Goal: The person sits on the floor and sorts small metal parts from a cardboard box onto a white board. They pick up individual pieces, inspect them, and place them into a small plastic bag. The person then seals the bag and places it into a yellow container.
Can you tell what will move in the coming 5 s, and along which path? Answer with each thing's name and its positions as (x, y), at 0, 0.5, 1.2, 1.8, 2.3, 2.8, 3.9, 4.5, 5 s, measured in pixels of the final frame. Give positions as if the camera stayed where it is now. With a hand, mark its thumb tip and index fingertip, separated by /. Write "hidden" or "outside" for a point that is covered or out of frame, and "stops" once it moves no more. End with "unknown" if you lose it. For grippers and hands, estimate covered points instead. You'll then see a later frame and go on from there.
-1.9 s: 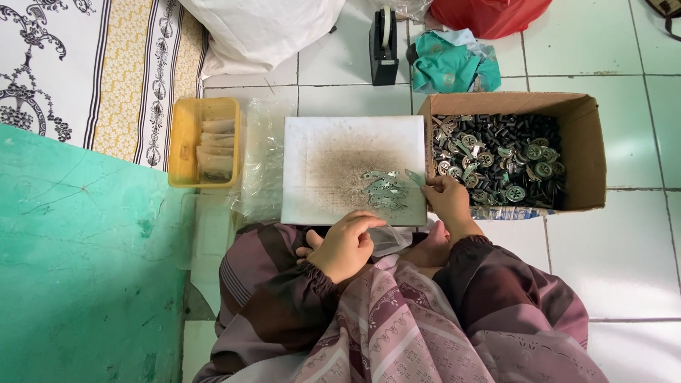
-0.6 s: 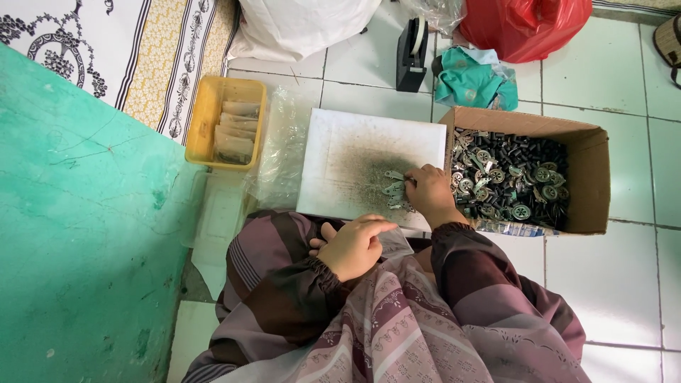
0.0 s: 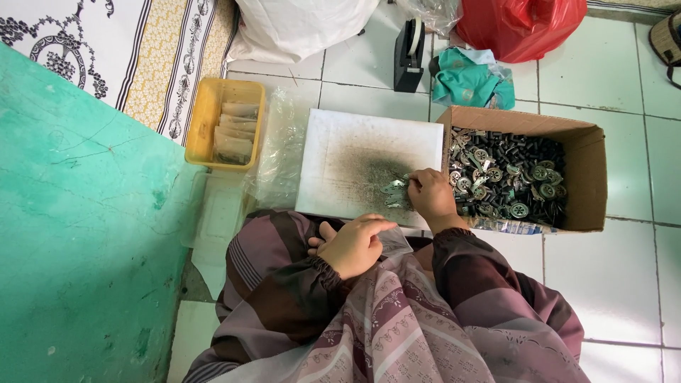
flat metal piece: (408, 181) (422, 194) hidden hidden hidden hidden hidden hidden hidden
right hand: (413, 181)/(411, 176) (434, 201)/(432, 188) (399, 180)/(410, 177) (418, 195)/(416, 185) (407, 200)/(406, 192) (407, 200)/(408, 195) (405, 198)/(408, 189) (420, 200)/(418, 193) (406, 190)/(403, 186)

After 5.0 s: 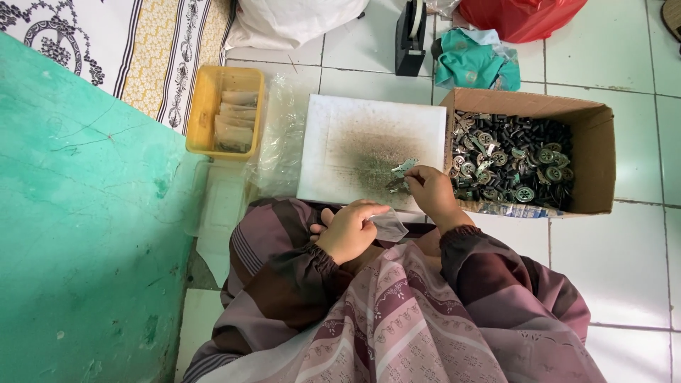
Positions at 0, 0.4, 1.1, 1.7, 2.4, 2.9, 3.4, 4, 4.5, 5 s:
small clear plastic bag: (388, 226) (393, 219) (399, 234) (392, 226) (392, 219) (385, 169) (380, 179) (376, 177) (374, 183) (376, 196)
flat metal piece: (398, 183) (410, 195) hidden hidden hidden hidden hidden hidden hidden hidden
flat metal piece: hidden hidden hidden hidden hidden (412, 169) (424, 155) hidden hidden hidden
left hand: (370, 223)/(391, 206) (373, 217)/(391, 202) (372, 231)/(401, 214) (369, 224)/(392, 207) (346, 213)/(386, 193) (355, 167)/(381, 143) (353, 180)/(376, 156) (345, 173)/(373, 147) (345, 184)/(368, 158) (349, 198)/(371, 174)
right hand: (410, 178)/(406, 175) (416, 195)/(414, 191) (409, 193)/(419, 183) (426, 191)/(423, 190) (431, 177)/(429, 172) (412, 175)/(416, 171) (436, 162)/(430, 154) (421, 168)/(419, 163) (407, 187)/(411, 181) (413, 193)/(409, 188)

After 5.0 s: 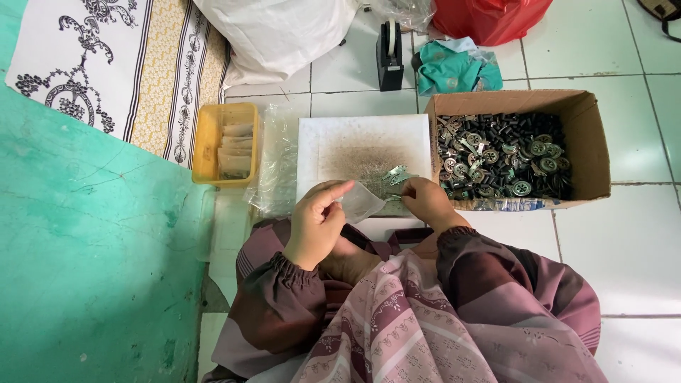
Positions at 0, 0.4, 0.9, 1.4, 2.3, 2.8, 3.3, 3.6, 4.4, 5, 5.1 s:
small clear plastic bag: (361, 202) (370, 196) (359, 183) (361, 193) (365, 198) (366, 206) (367, 209) (377, 205) (374, 202) (389, 205) (386, 203)
flat metal piece: (395, 197) (382, 185) hidden hidden hidden hidden hidden hidden hidden hidden hidden
flat metal piece: hidden hidden (393, 196) (408, 192) hidden hidden hidden hidden hidden hidden hidden
flat metal piece: hidden hidden hidden hidden hidden (399, 186) (404, 183) (410, 198) hidden hidden hidden
flat metal piece: hidden hidden hidden hidden hidden hidden hidden hidden (398, 184) (408, 198) (398, 197)
left hand: (336, 207)/(353, 183) (344, 196)/(361, 174) (330, 189)/(349, 164) (336, 198)/(353, 171) (338, 205)/(356, 177) (338, 214)/(356, 186) (338, 217)/(356, 189) (349, 210)/(367, 182) (344, 212)/(360, 183) (363, 208)/(380, 181) (365, 202)/(383, 177)
right hand: (408, 199)/(404, 195) (399, 184)/(393, 183) (396, 209)/(404, 191) (413, 197)/(410, 193) (411, 185)/(414, 175) (408, 192)/(413, 183) (416, 189)/(415, 187) (416, 199)/(415, 197) (404, 186)/(411, 190) (427, 198)/(420, 195) (407, 191)/(405, 191)

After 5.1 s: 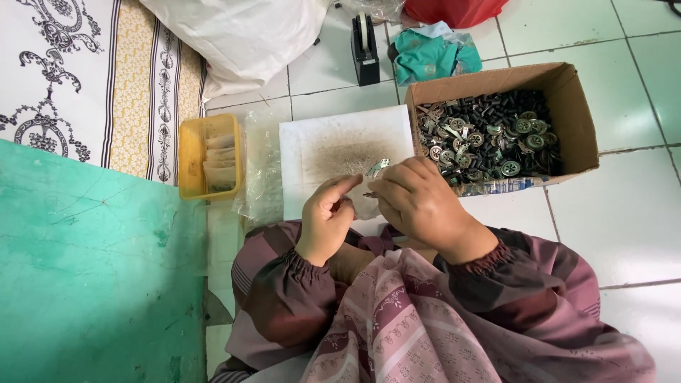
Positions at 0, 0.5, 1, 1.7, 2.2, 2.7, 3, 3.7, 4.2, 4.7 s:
small clear plastic bag: (364, 201) (345, 193) (345, 200) (335, 198) (337, 209) (336, 218) (344, 215) (352, 214) (349, 222) (394, 225)
flat metal piece: hidden (380, 168) (396, 159) hidden hidden hidden hidden hidden hidden hidden
flat metal piece: hidden hidden (375, 178) (375, 178) (375, 178) (380, 182) (382, 182) (403, 159) hidden hidden
left hand: (343, 201)/(357, 175) (320, 206)/(331, 175) (323, 211)/(334, 180) (307, 207)/(316, 178) (314, 221)/(322, 191) (316, 227)/(327, 199) (321, 226)/(330, 198) (331, 224)/(342, 193) (325, 223)/(348, 209) (358, 202)/(353, 215)
right hand: (379, 187)/(377, 188) (386, 174)/(386, 164) (407, 164)/(401, 159) (378, 170)/(377, 163) (385, 179)/(387, 182) (389, 185)/(393, 184) (391, 182)/(395, 179) (428, 161)/(424, 150) (368, 226)/(372, 220) (410, 203)/(412, 198)

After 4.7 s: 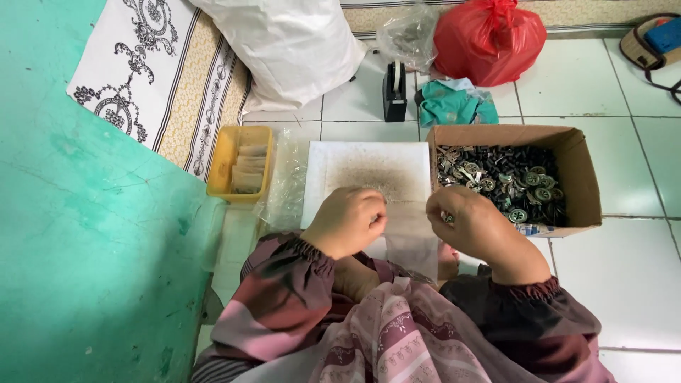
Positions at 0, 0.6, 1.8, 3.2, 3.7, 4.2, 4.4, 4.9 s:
small clear plastic bag: (411, 236) (403, 184) (402, 203) (399, 206) (399, 214) (399, 211) (399, 210) (400, 219)
left hand: (382, 210)/(376, 221) (384, 216)/(390, 212) (391, 233)/(383, 236) (389, 231)/(384, 228) (382, 226)/(385, 217) (390, 228)/(388, 227) stops
right hand: (428, 219)/(429, 214) (428, 221)/(418, 216) (412, 235)/(414, 228) (409, 235)/(411, 229) (412, 233)/(416, 221) (407, 229)/(409, 231) (405, 233)/(408, 226) (412, 229)/(410, 222)

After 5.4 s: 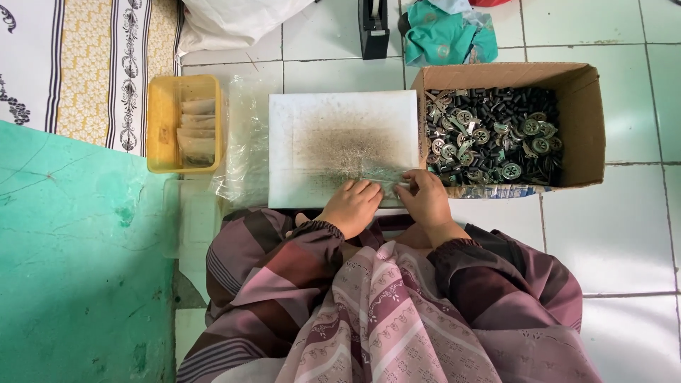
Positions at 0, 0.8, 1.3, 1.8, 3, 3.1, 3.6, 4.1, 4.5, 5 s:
small clear plastic bag: (385, 181) (381, 178) (375, 169) (363, 177) (360, 177) (361, 175) (363, 173) (369, 178) stops
strip of clear tape: hidden hidden hidden (371, 19) (377, 52) (374, 49) (398, 168) (381, 184) stops
left hand: (379, 196)/(380, 187) (380, 189)/(368, 195) (375, 189)/(372, 191) (366, 192)/(365, 200) (372, 202)/(368, 206) (370, 200)/(369, 202) (368, 191)/(367, 194) (370, 196)/(367, 196) (369, 194)/(365, 197) (380, 192)/(375, 187)
right hand: (398, 189)/(407, 176) (402, 187)/(406, 181) (393, 75)/(394, 77) (373, 22)/(374, 27) (374, 63)/(385, 51) (370, 56)/(382, 49) (415, 166)/(423, 158) (393, 181)/(399, 177) stops

